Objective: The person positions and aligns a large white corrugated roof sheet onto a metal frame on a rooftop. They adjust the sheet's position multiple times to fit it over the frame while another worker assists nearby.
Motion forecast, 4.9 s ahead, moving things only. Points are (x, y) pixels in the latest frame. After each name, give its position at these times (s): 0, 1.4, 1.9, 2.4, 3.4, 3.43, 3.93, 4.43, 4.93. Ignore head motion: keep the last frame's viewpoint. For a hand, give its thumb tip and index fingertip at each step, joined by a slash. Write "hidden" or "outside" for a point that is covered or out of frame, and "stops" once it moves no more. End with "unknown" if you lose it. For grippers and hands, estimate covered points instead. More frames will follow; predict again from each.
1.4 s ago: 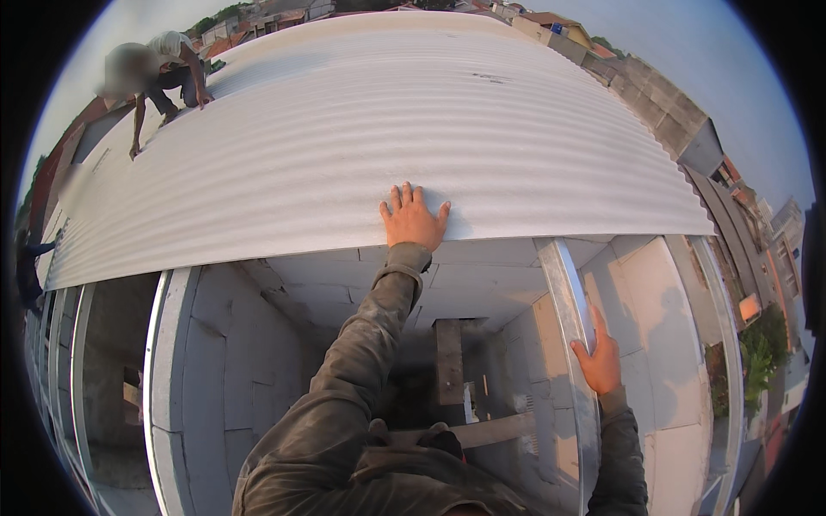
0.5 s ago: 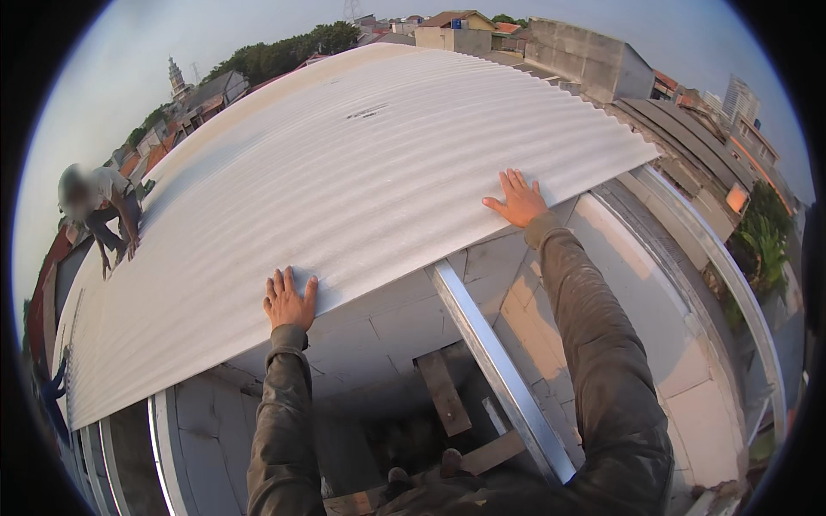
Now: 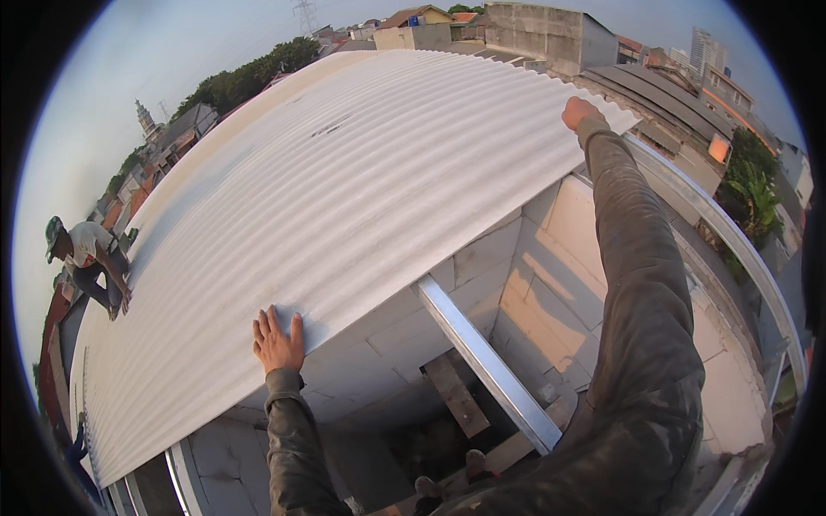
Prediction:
right hand: (568, 110)/(568, 111) (346, 277)/(337, 248) (356, 271)/(347, 244) (357, 275)/(349, 244) (254, 353)/(246, 323) (255, 352)/(247, 322) (251, 352)/(247, 320) (231, 347)/(238, 313) (202, 374)/(206, 346)

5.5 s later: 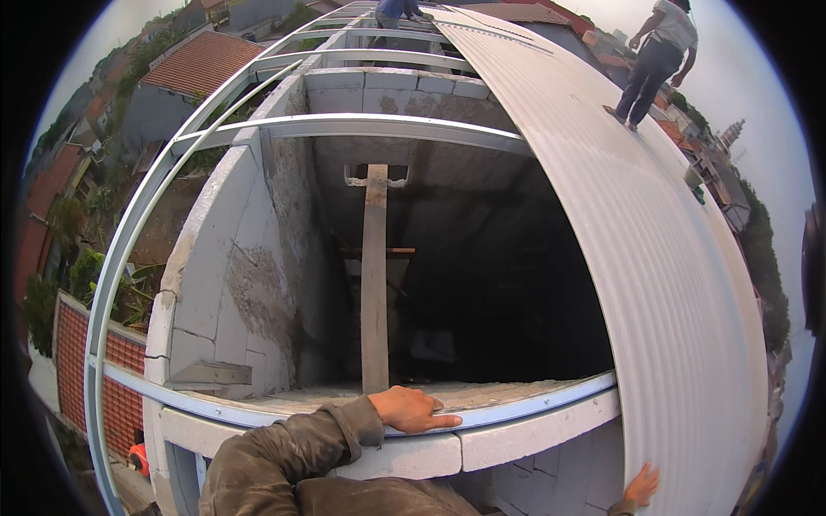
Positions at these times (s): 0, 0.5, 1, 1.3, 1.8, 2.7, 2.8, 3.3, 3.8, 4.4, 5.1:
left hand: (459, 423)/(436, 409) (459, 419)/(438, 408) (453, 415)/(428, 404) (450, 410)/(423, 399) (446, 401)/(418, 406) (439, 398)/(413, 398) (428, 389)/(400, 385) (441, 405)/(421, 383) (358, 424)/(327, 401) (366, 414)/(338, 399) (365, 420)/(339, 408)
right hand: (647, 465)/(657, 469) (646, 463)/(657, 467) (645, 460)/(657, 465) (644, 465)/(655, 470) (645, 461)/(656, 467) (647, 459)/(660, 464) (648, 462)/(659, 467) (648, 457)/(661, 456) (659, 440)/(668, 438) (650, 443)/(661, 436) (650, 448)/(658, 449)

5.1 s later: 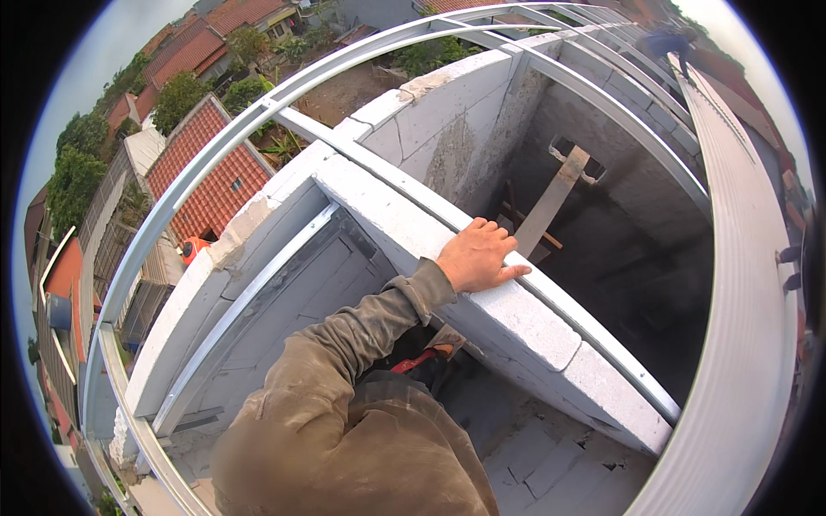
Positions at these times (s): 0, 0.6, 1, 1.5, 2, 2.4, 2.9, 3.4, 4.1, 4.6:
long white PVC pipe: (287, 99) (287, 99) (287, 99) (296, 98) (296, 95) (302, 82) (332, 96) (414, 150) (507, 111) (478, 135)
left hand: (525, 269)/(505, 251) (525, 278)/(513, 255) (527, 214)/(511, 192) (273, 115)/(251, 114) (275, 119)/(246, 127) (251, 129)/(223, 142) (289, 144)/(264, 159) (323, 176)/(298, 175) (499, 127)/(479, 117) (460, 158)/(446, 139)

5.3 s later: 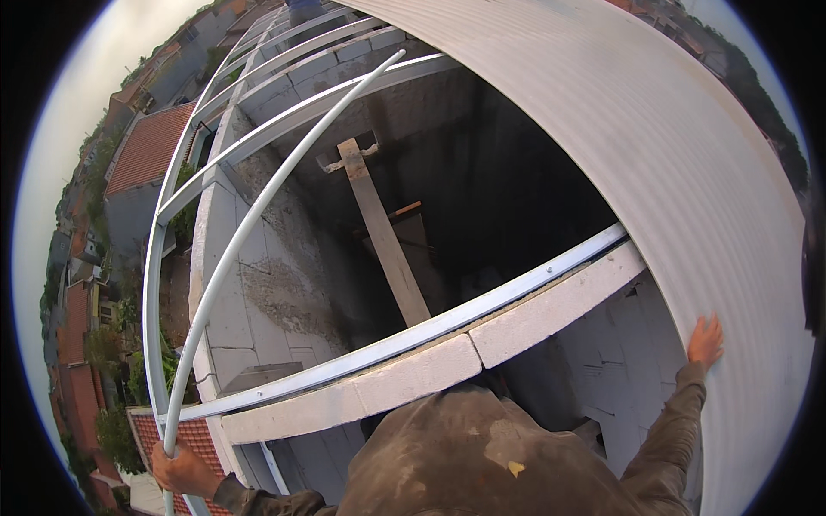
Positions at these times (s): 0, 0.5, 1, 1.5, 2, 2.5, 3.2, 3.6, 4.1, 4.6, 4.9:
long white PVC pipe: (188, 355) (214, 322) (271, 254) (346, 181) hidden hidden hidden hidden hidden hidden hidden
left hand: (172, 437)/(167, 445) (163, 374)/(153, 384) (235, 273)/(224, 263) (474, 295)/(481, 260) (442, 380)/(416, 311) (455, 377)/(420, 319) (453, 362)/(418, 314) (404, 359)/(370, 338) outside outside outside
right hand: (702, 319)/(716, 314) (704, 315)/(717, 309) (709, 322)/(719, 316) (710, 323)/(720, 316) (710, 316)/(720, 308) (705, 308)/(710, 306) (704, 304)/(717, 303) (702, 298)/(714, 297) (697, 281)/(716, 280) (302, 394)/(279, 358) (280, 411)/(264, 370)

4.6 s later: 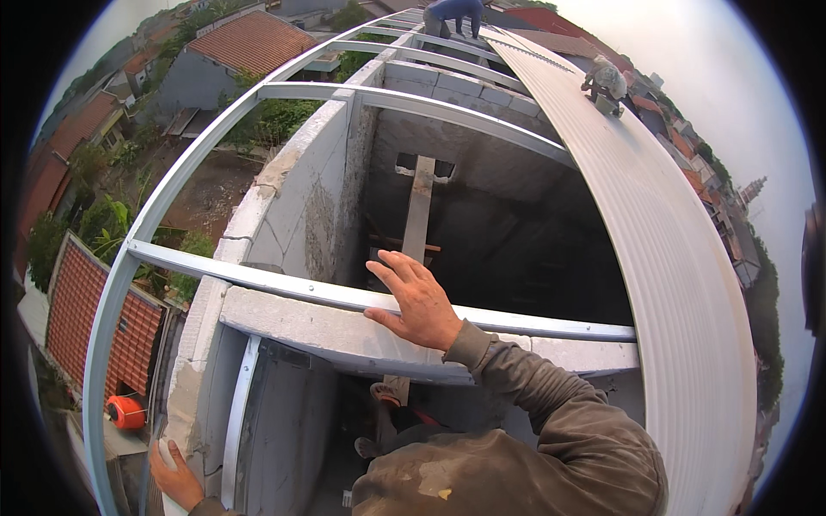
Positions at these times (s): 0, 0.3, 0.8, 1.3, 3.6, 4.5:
left hand: (167, 436)/(157, 437) (166, 451)/(166, 460) (173, 447)/(171, 457) (167, 438)/(176, 465) (166, 452)/(177, 469) (173, 467)/(175, 475)
right hand: (379, 312)/(385, 266) (324, 317)/(328, 272) (334, 311)/(349, 275) (338, 309)/(360, 275) (354, 296)/(367, 256) (325, 311)/(342, 277)

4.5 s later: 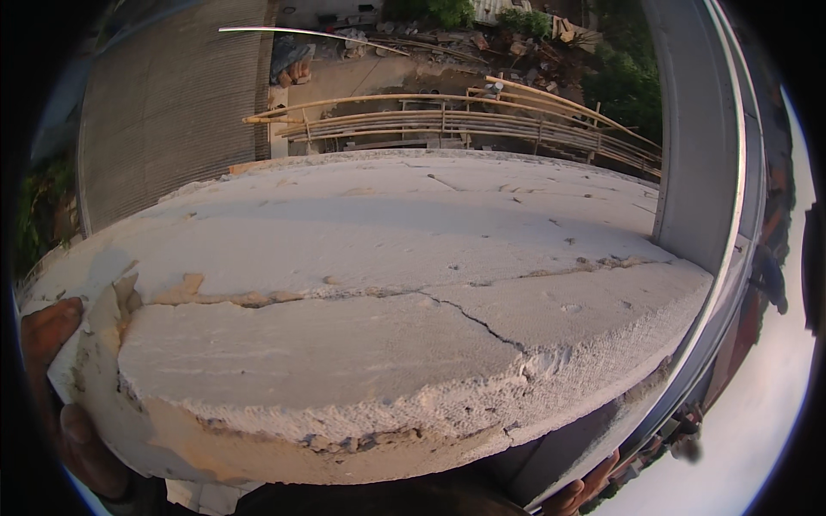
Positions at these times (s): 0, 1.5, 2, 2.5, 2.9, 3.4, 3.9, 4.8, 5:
right hand: (580, 488)/(607, 434) (578, 483)/(612, 435) (566, 485)/(602, 439) (563, 480)/(603, 432) (564, 473)/(599, 431) (553, 513)/(597, 495) outside outside outside

